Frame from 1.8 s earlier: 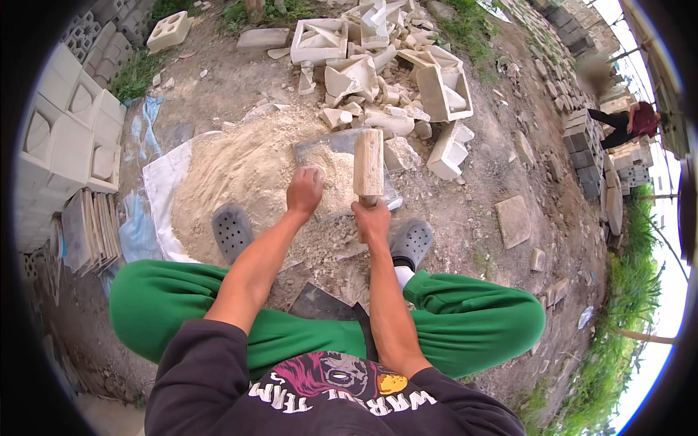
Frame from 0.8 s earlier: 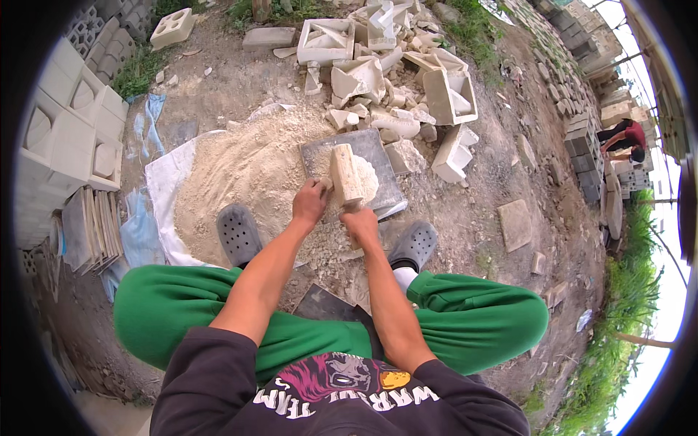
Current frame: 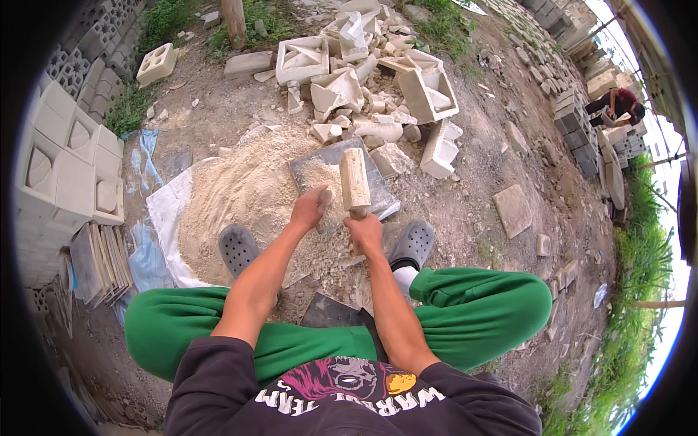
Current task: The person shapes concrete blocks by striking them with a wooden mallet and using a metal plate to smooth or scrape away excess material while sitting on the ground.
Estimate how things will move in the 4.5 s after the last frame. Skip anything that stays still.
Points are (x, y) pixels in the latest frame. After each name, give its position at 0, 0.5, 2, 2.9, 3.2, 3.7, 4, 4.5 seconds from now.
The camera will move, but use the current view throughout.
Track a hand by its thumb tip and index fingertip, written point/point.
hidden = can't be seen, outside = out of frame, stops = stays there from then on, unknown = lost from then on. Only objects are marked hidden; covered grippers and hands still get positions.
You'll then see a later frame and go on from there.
wooden mallet: (356, 185) (337, 191) (358, 156) (352, 191) (384, 199) (355, 191) (380, 192) (355, 184)
right hand: (344, 220)/(350, 221) (334, 220)/(342, 217) (338, 195)/(346, 189) (343, 222)/(351, 222) (367, 225)/(375, 229) (346, 222)/(353, 222) (367, 222)/(374, 223) (347, 217)/(355, 216)

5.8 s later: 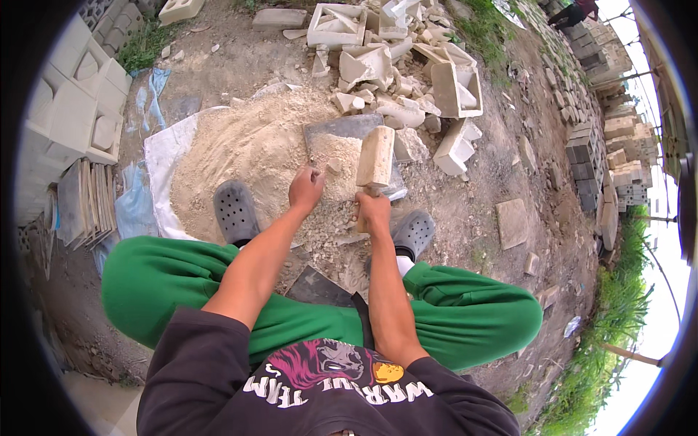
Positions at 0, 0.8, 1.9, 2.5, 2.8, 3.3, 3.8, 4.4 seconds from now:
wooden mallet: (375, 163) (385, 156) (345, 166) (347, 163) (345, 172) (343, 170) (386, 158) (361, 151)
left hand: (324, 178)/(317, 177) (331, 162)/(329, 155) (329, 170)/(325, 161) (327, 171)/(320, 163) (329, 172)/(322, 162) (328, 170)/(321, 160) stops
right hand: (357, 197)/(361, 199) (365, 189)/(369, 194) (341, 204)/(348, 204) (341, 201)/(349, 199) (344, 201)/(351, 199) (339, 205)/(349, 205) (366, 191)/(370, 194) (349, 187)/(358, 188)

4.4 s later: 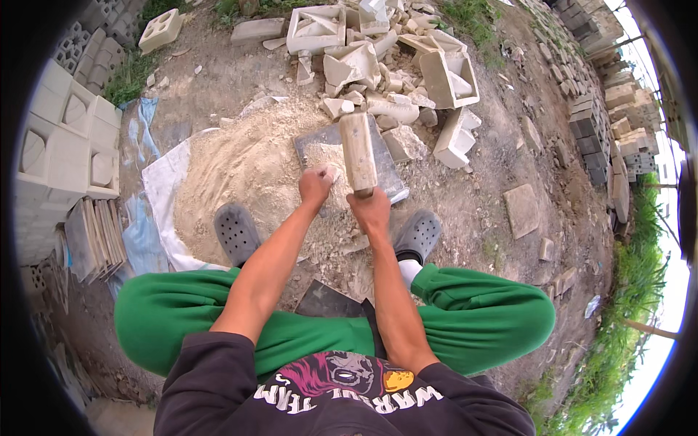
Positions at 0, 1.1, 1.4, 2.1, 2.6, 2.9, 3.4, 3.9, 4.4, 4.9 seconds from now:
wooden mallet: (359, 157) (372, 140) (364, 168) (366, 139) (363, 149) (351, 168) (350, 172) (352, 172) (351, 171) (359, 153)
right hand: (350, 195)/(360, 195) (355, 177)/(364, 174) (353, 199)/(361, 201) (349, 181)/(358, 178) (353, 189)/(362, 187) (354, 205)/(361, 201) (350, 208)/(359, 204) (348, 208)/(353, 206) (340, 208)/(346, 203) (339, 185)/(348, 191)

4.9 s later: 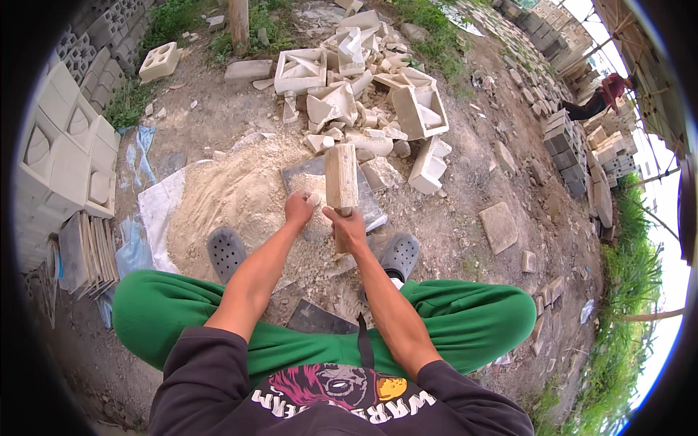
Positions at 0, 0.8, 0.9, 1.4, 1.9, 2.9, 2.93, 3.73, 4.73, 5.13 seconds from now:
wooden mallet: (341, 182) (350, 168) (341, 190) (366, 171) (366, 157) (352, 168) (356, 162) (358, 171) (356, 188) (343, 196)
right hand: (324, 211)/(333, 218) (329, 201)/(337, 200) (330, 213)/(337, 213) (334, 203)/(342, 202) (340, 192)/(347, 192) (338, 204)/(343, 209) (340, 198)/(346, 203) (335, 200)/(342, 200) (345, 219)/(348, 223) (335, 223)/(342, 222)

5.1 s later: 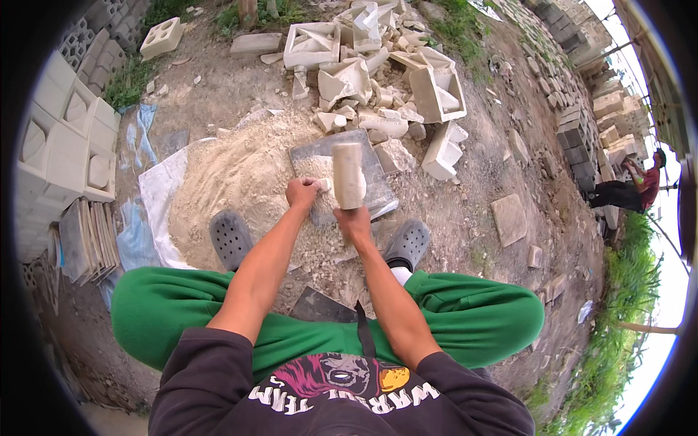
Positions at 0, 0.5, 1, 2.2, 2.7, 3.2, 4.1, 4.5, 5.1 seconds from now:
wooden mallet: (348, 179) (378, 149) (354, 178) (355, 178) (347, 178) (350, 185) (360, 190) (367, 189) (369, 190)
left hand: (318, 184)/(315, 184) (318, 185)/(316, 185) (317, 185)/(315, 184) (349, 172)/(343, 164) (340, 174)/(329, 162) (317, 187)/(314, 178) (322, 186)/(316, 181) stops
right hand: (339, 207)/(346, 207) (344, 182)/(351, 179) (344, 210)/(345, 215) (343, 209)/(345, 215) (338, 215)/(350, 209) (340, 216)/(348, 217) (347, 219)/(349, 223) (355, 216)/(355, 221) (356, 215)/(356, 221)

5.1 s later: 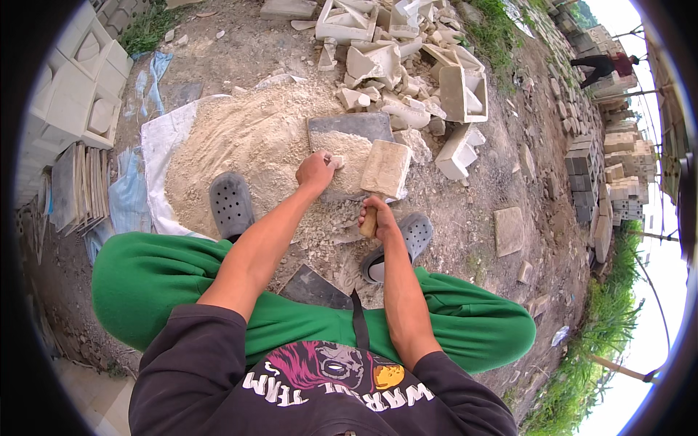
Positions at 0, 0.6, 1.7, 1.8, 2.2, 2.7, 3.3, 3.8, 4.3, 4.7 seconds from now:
wooden mallet: (384, 175) (384, 175) (383, 174) (379, 173) (380, 173) (383, 174) (364, 168) (376, 198) (361, 177) (361, 179)
small pale concrete chunk: (338, 161) (338, 162) (315, 146) (299, 146) (309, 149) (298, 140) (291, 149) hidden hidden hidden
left hand: (338, 164)/(330, 159) (337, 164)/(329, 159) (317, 149)/(305, 140) (305, 148)/(292, 141) (300, 139)/(305, 154) (287, 135)/(295, 152) (289, 150)/(282, 143) (307, 162)/(301, 145) stops
right hand: (366, 199)/(365, 204) (364, 199)/(364, 204) (363, 198)/(361, 203) (361, 198)/(360, 202) (360, 198)/(359, 201) (359, 197)/(358, 201) (348, 198)/(353, 202) (357, 220)/(359, 224) (350, 210)/(355, 219) (350, 214)/(356, 222)

